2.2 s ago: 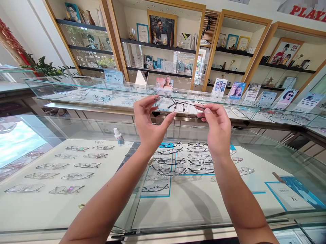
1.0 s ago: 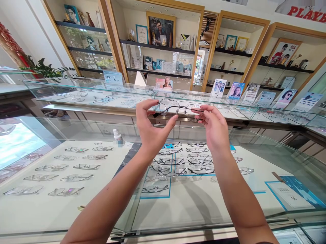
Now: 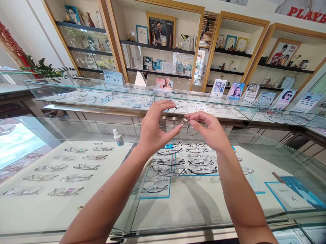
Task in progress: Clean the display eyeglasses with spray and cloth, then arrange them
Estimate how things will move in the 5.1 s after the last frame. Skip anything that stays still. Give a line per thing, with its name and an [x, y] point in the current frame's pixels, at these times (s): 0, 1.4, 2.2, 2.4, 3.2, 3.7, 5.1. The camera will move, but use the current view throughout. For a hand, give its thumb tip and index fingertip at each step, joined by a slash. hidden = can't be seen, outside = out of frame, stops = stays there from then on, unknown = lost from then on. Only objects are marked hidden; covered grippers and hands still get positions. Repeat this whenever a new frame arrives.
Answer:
black thin-rimmed eyeglasses: [184, 119] [182, 122] [179, 114] [180, 117] [173, 133] [174, 142] [172, 143]
glass display case door: [204, 230] [204, 230] [204, 230] [204, 230] [204, 230] [204, 230] [195, 242]
left hand: [182, 125]/[176, 107] [182, 125]/[174, 105] [183, 120]/[181, 123] [180, 121]/[178, 124] [170, 133]/[169, 134] [169, 140]/[169, 141] [150, 240]/outside
right hand: [189, 121]/[189, 124] [185, 122]/[187, 125] [183, 123]/[179, 120] [182, 126]/[177, 122] [202, 137]/[210, 143] [201, 137]/[211, 143] outside

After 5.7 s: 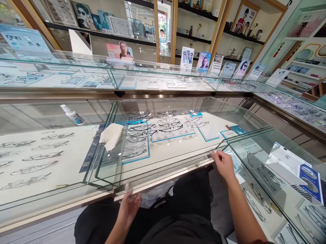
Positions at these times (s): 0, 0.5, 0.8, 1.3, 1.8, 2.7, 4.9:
pale thin-rimmed eyeglasses: hidden hidden [192, 114] [189, 110] [191, 109] [186, 163] hidden
right hand: [213, 152]/[221, 161] [212, 124]/[215, 131] [192, 107]/[190, 112] [184, 108]/[188, 109] [189, 107]/[189, 111] [189, 160]/[191, 167] unknown

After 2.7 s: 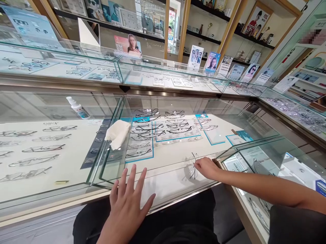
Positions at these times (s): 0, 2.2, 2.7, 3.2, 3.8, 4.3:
pale thin-rimmed eyeglasses: [193, 167] hidden [203, 119] [203, 119] hidden hidden

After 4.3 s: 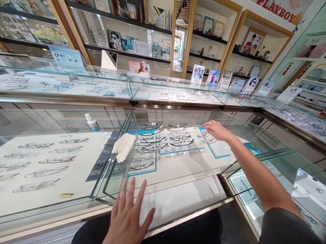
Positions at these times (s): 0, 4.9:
clear pinkish eyeglasses: [205, 129] [209, 137]
right hand: [207, 129]/[201, 131] [167, 183]/[163, 174]

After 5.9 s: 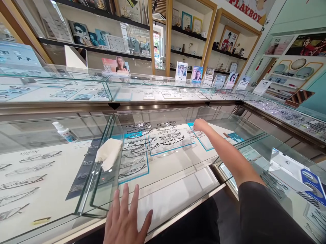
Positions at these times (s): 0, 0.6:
clear round eyeglasses: [197, 130] [201, 156]
right hand: [192, 128]/[194, 125] [198, 149]/[196, 155]

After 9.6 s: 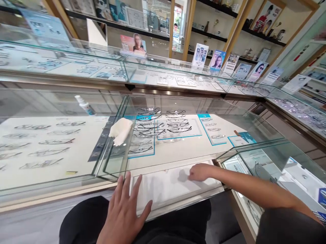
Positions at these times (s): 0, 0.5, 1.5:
dark-framed eyeglasses: [179, 129] [177, 129] [194, 185]
left hand: [146, 199]/[141, 176] [147, 200]/[141, 178] [148, 205]/[144, 182]
right hand: [189, 179]/[193, 178] [181, 129]/[179, 128] [204, 185]/[202, 184]

